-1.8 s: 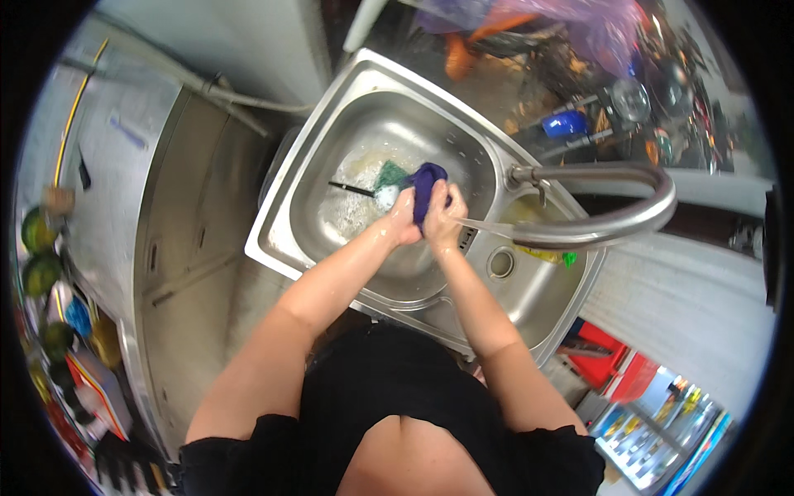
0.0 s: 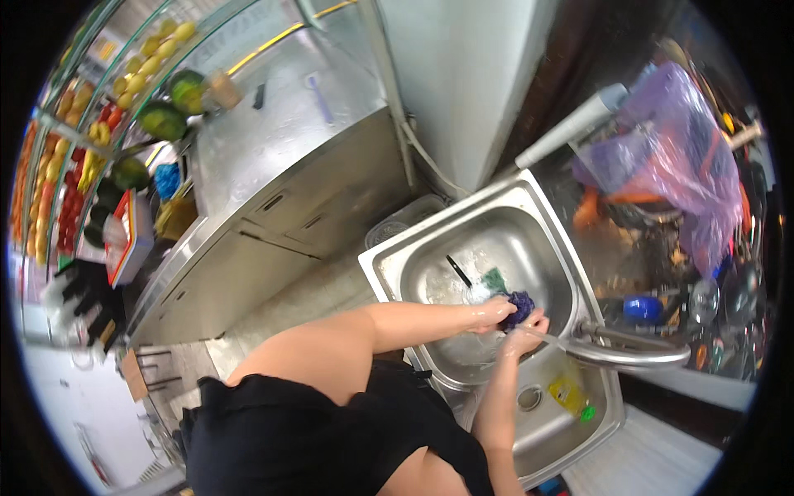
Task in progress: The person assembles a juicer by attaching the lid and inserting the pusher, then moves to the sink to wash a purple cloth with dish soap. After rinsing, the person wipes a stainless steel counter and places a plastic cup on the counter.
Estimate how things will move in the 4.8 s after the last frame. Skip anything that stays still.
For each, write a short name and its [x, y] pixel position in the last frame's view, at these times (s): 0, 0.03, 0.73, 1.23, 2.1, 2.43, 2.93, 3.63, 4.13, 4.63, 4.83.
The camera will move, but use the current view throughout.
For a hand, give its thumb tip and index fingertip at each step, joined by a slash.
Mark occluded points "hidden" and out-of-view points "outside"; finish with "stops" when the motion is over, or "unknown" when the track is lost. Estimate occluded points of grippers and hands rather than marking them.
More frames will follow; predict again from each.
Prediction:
purple cloth: [519, 308] [521, 308] [509, 304] [514, 284] [507, 313] [505, 312] [503, 305] [522, 286] [495, 306] [497, 310] [510, 304]
left hand: [518, 312]/[523, 314] [519, 316]/[525, 315] [518, 285]/[524, 296] [490, 271]/[507, 263] [523, 285]/[538, 275] [522, 267]/[521, 270] [513, 263]/[518, 260] [482, 309]/[493, 296] [509, 284]/[506, 313] [502, 309]/[500, 328] [495, 297]/[492, 328]
right hand: [534, 305]/[523, 305] [542, 307]/[528, 302] [523, 285]/[528, 284] [540, 282]/[537, 280] [537, 280]/[549, 276] [512, 284]/[527, 289] [527, 270]/[533, 276] [570, 302]/[574, 305] [493, 307]/[496, 312] [538, 286]/[525, 282] [535, 286]/[536, 278]

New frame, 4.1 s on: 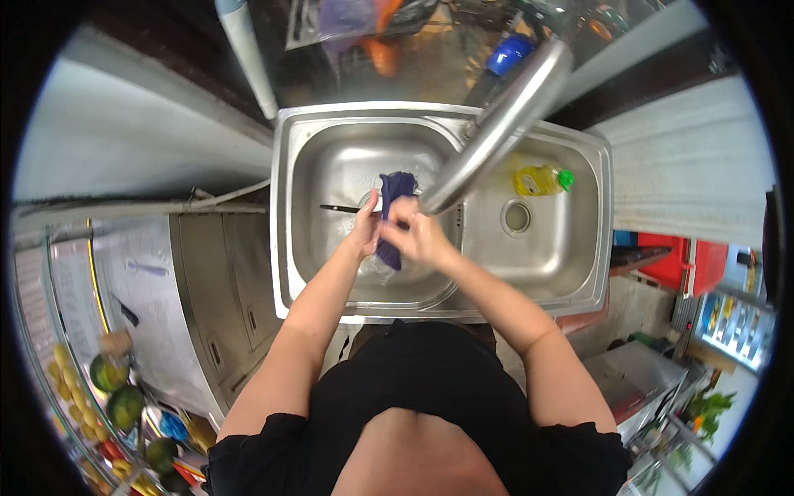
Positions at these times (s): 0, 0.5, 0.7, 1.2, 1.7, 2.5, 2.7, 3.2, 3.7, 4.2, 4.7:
purple cloth: [395, 213] [399, 215] [400, 200] [408, 195] [428, 190] [399, 212] [397, 216] [413, 194] [413, 189] [394, 230] [415, 193]
left hand: [379, 190]/[410, 205] [396, 213]/[417, 223] [384, 211]/[416, 228] [385, 197]/[416, 186] [442, 211]/[438, 212] [390, 210]/[413, 197] [379, 220]/[400, 198] [437, 211]/[423, 211] [425, 202]/[424, 200] [376, 226]/[410, 218] [429, 218]/[413, 212]
right hand: [384, 226]/[392, 224] [403, 158]/[392, 168] [393, 166]/[388, 160] [455, 182]/[411, 178] [410, 176]/[413, 173] [400, 195]/[364, 183] [423, 194]/[392, 169] [398, 178]/[406, 177] [426, 136]/[400, 158] [406, 197]/[397, 187] [405, 179]/[409, 178]

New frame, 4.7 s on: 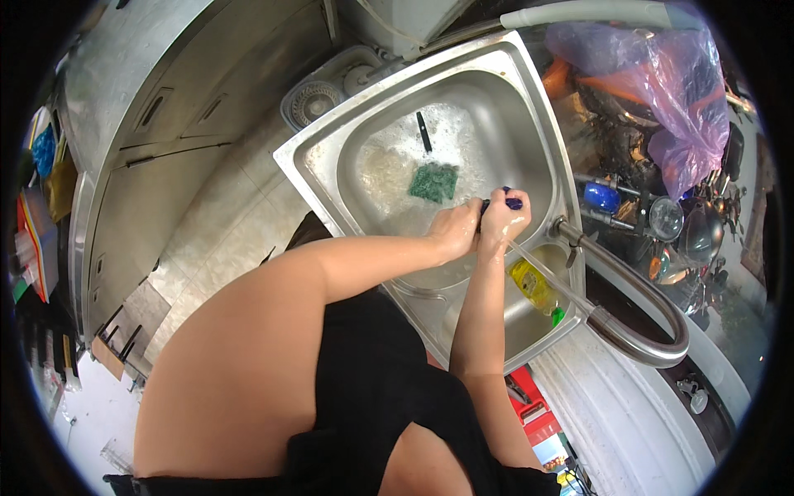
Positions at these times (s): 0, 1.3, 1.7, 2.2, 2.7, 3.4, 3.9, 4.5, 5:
purple cloth: [494, 208] [496, 222] [501, 221] [479, 190] [521, 206] [483, 211] [471, 222] [480, 246] [508, 262]
left hand: [478, 234]/[472, 214] [488, 245]/[484, 229] [493, 246]/[498, 210] [475, 200]/[480, 185] [504, 184]/[505, 177] [494, 214]/[481, 209] [475, 234]/[467, 228] [460, 243]/[464, 232] [512, 237]/[524, 239]
right hand: [501, 192]/[505, 196] [503, 195]/[503, 209] [518, 189]/[516, 204] [444, 153]/[456, 149] [531, 195]/[539, 196] [548, 242]/[558, 242] [514, 254]/[545, 241] [477, 252]/[491, 233] [505, 284]/[502, 271]

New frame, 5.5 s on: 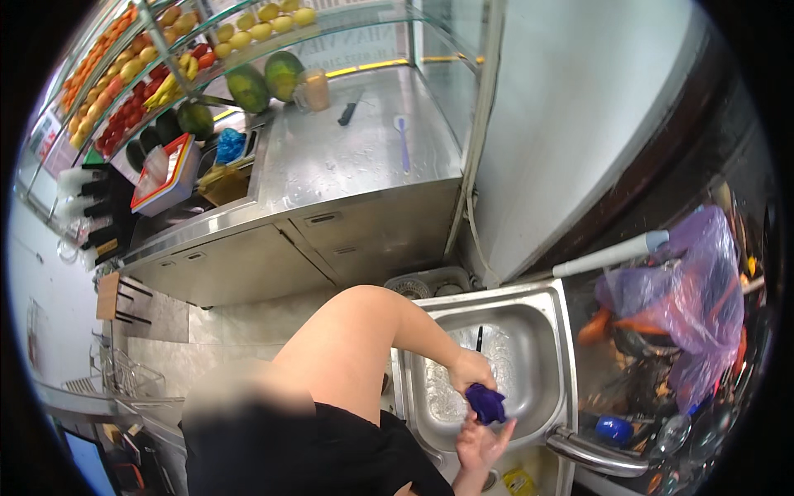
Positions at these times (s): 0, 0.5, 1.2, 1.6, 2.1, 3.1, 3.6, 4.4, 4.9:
purple cloth: [485, 403] [485, 405] [516, 406] [519, 390] [528, 386] [484, 303] [333, 145] [398, 65] [416, 126]
left hand: [468, 402]/[484, 396] [495, 427]/[469, 428] [522, 381]/[526, 381] [532, 373]/[537, 370] [541, 376]/[548, 371] [456, 276]/[459, 284] [289, 147]/[296, 143] [363, 86]/[366, 77] [366, 117]/[366, 105]
right hand: [514, 418]/[481, 406] [494, 414]/[507, 401] [496, 394]/[503, 399] [504, 392]/[510, 385] [523, 395]/[524, 384] [536, 332]/[544, 322] [439, 110]/[428, 109] outside [416, 149]/[422, 144]

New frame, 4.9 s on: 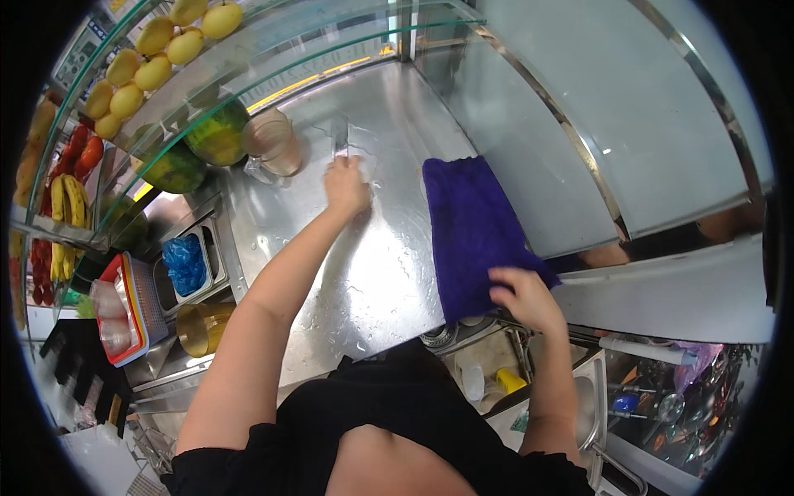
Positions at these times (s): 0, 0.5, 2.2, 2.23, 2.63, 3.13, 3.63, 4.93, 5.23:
purple cloth: [478, 238] [478, 230] [351, 118] [348, 120] [379, 179] [432, 165] [338, 133] [307, 308] [434, 277]
black-handled kitchen knife: [341, 146] [353, 184] [246, 298] [245, 297] [237, 265] [218, 202] [221, 202] [154, 363] [164, 371]
purple-handled spatula: [444, 216] [444, 216] [267, 300] [266, 298] [260, 270] [237, 193] [241, 188] [184, 366] [195, 385]
clear plastic measuring cup: [273, 145] [273, 145] [273, 145] [273, 145] [273, 145] [273, 163] [276, 169] [195, 333] [203, 349]
left hand: [368, 186]/[363, 166] [371, 206]/[367, 205] [279, 307]/[280, 306] [279, 306]/[280, 305] [268, 268]/[267, 271] [243, 188]/[239, 194] [239, 185]/[235, 178] [186, 358]/[180, 344] [193, 372]/[187, 355]
right hand: [493, 294]/[493, 273] [490, 211]/[487, 206] [292, 125]/[289, 121] [293, 133]/[288, 130] [350, 210]/[337, 197] [398, 160]/[397, 133] [283, 144]/[278, 141] [297, 359]/[277, 347] [419, 296]/[403, 276]

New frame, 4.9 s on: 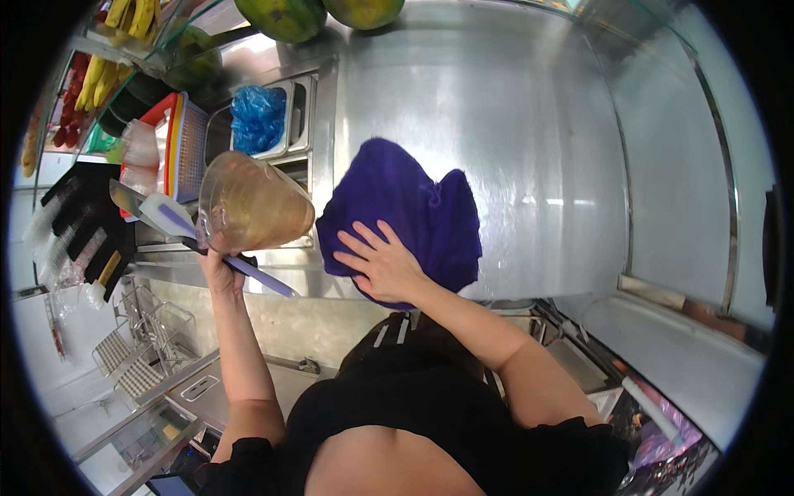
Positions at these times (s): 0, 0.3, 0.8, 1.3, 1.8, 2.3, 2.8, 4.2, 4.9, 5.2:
purple cloth: [399, 221] [548, 249] [445, 161] [394, 199] [436, 144] [459, 258] [418, 238] [590, 181] [403, 280] [594, 245]
black-handled kitchen knife: [174, 229] [181, 246] [162, 287] [138, 297] [148, 329] [175, 279] [268, 134] [286, 100] [144, 309] [170, 324]
purple-handled spatula: [217, 247] [223, 265] [201, 299] [175, 300] [186, 331] [210, 291] [310, 159] [328, 126] [186, 315] [206, 336]
clear plastic measuring cup: [252, 206] [256, 219] [225, 251] [195, 244] [195, 277] [244, 242] [354, 104] [354, 74] [206, 252] [220, 273]
left hand: [222, 235]/[218, 214] [223, 253]/[221, 229] [197, 289]/[195, 273] [169, 291]/[167, 277] [180, 321]/[175, 312] [212, 275]/[211, 267] [315, 127]/[310, 132] [334, 106]/[323, 109] [186, 294]/[181, 286] [200, 316]/[194, 318]
right hand: [361, 276]/[343, 253] [521, 260]/[517, 232] [381, 173]/[390, 142] [479, 161]/[451, 146] [408, 117]/[434, 94] [471, 265]/[467, 241] [397, 238]/[396, 226] [589, 144]/[588, 128] [402, 275]/[386, 258] [603, 223]/[606, 198]

